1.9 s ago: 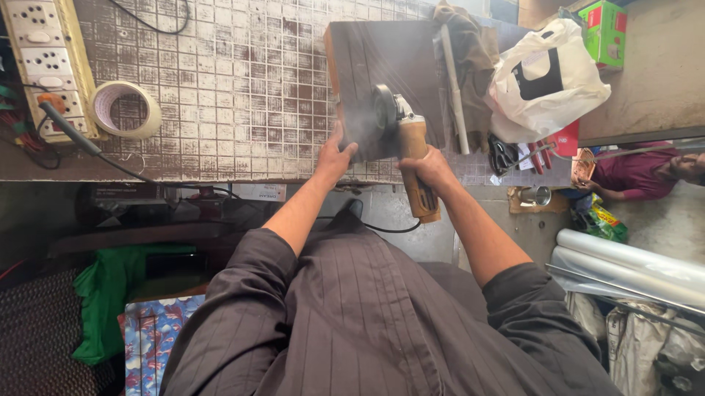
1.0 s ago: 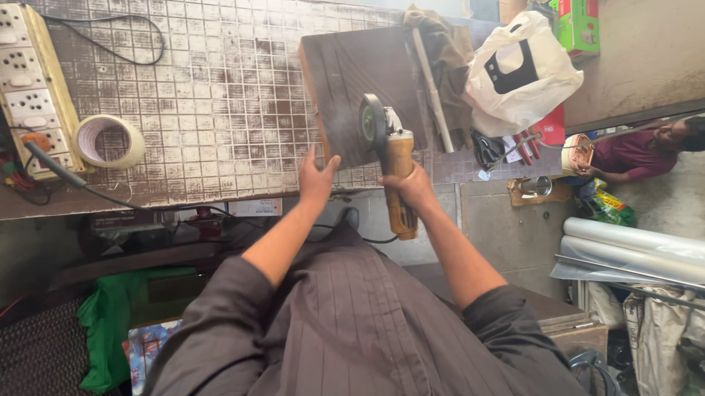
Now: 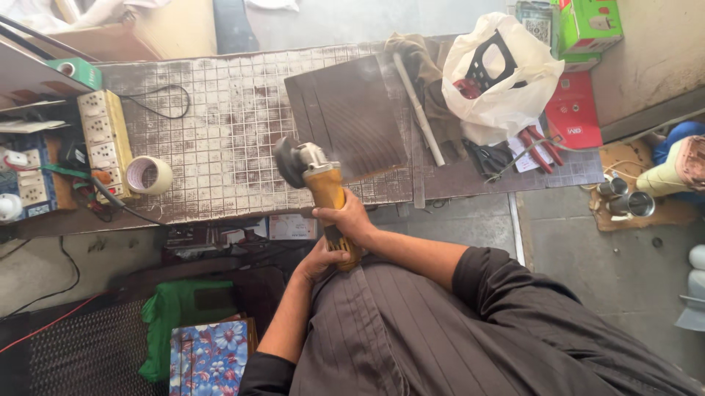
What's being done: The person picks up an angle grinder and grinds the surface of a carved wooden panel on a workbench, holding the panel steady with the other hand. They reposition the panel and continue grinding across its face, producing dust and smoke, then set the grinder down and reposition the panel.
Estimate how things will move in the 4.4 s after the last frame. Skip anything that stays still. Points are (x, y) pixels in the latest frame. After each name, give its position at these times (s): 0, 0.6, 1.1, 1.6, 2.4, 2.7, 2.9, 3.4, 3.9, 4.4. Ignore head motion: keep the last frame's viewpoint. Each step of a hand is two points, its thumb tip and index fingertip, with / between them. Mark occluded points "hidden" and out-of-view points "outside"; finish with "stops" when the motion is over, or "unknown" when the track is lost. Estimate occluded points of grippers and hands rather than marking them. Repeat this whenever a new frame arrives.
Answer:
yellow angle grinder: (325, 191) (352, 185) (345, 193) (333, 196) (394, 157) (430, 170) (453, 182) (447, 190) (430, 196) (430, 196)
left hand: (347, 256)/(356, 233) (371, 249)/(375, 228) (373, 256)/(376, 234) (365, 256)/(366, 232) (382, 219)/(362, 186) (406, 235)/(394, 189) (399, 219)/(391, 177) (370, 191)/(361, 152) (364, 199)/(353, 161) (368, 197)/(358, 160)
right hand: (316, 212)/(329, 193) (342, 207)/(357, 191) (338, 217)/(353, 196) (327, 220)/(341, 200) (369, 171)/(381, 162) (404, 177)/(416, 171) (431, 191)/(449, 180) (427, 206)/(446, 191) (411, 214)/(430, 197) (412, 214)/(432, 199)

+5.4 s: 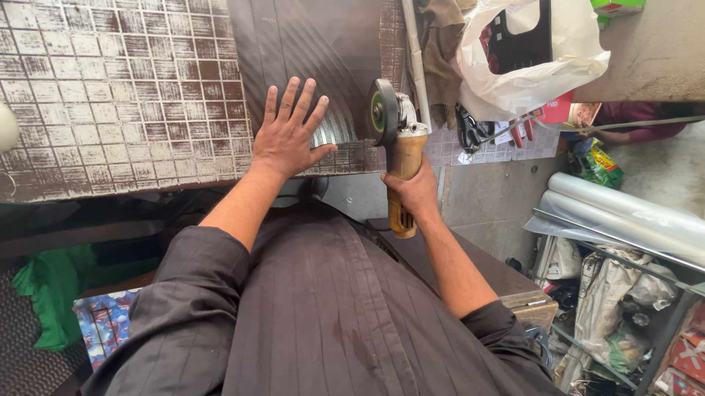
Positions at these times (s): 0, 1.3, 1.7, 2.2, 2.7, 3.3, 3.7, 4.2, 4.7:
yellow angle grinder: (404, 156) (414, 146) (413, 146) (414, 143) (443, 180) (424, 176) (419, 171) (422, 176) (418, 167)
dark brown carved wooden panel: (310, 63) (310, 59) (309, 64) (310, 56) (317, 54) (262, 66) (267, 66) (279, 63) (286, 65)
left hand: (335, 149)/(324, 97) (342, 144)/(332, 92) (341, 144)/(331, 90) (340, 141)/(331, 88) (312, 36)/outside (258, 129)/(195, 119) (216, 46)/(128, 8) (247, 22)/outside (253, 25)/outside
right hand: (383, 177)/(404, 158) (391, 168)/(416, 148) (389, 170)/(415, 150) (392, 164)/(414, 143) (414, 197)/(434, 183) (399, 191)/(417, 176) (396, 189)/(415, 172) (399, 192)/(419, 176) (395, 185)/(416, 168)

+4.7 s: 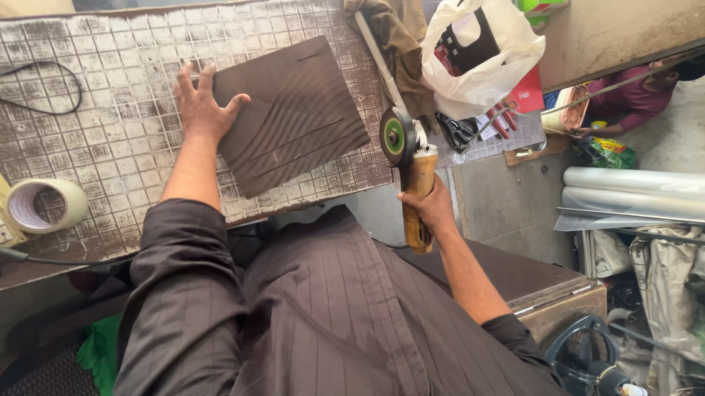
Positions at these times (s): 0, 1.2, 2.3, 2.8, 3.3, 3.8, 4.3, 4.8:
yellow angle grinder: (418, 176) (400, 154) (401, 153) stops
left hand: (256, 92)/(207, 53) (269, 136)/(201, 122) (270, 134)/(202, 121) (271, 133)/(203, 118) (273, 133)/(214, 114) stops
right hand: (400, 196)/(416, 178) (387, 178)/(399, 156) (389, 177)/(401, 157) (388, 177)/(401, 155) (390, 175)/(405, 151) stops

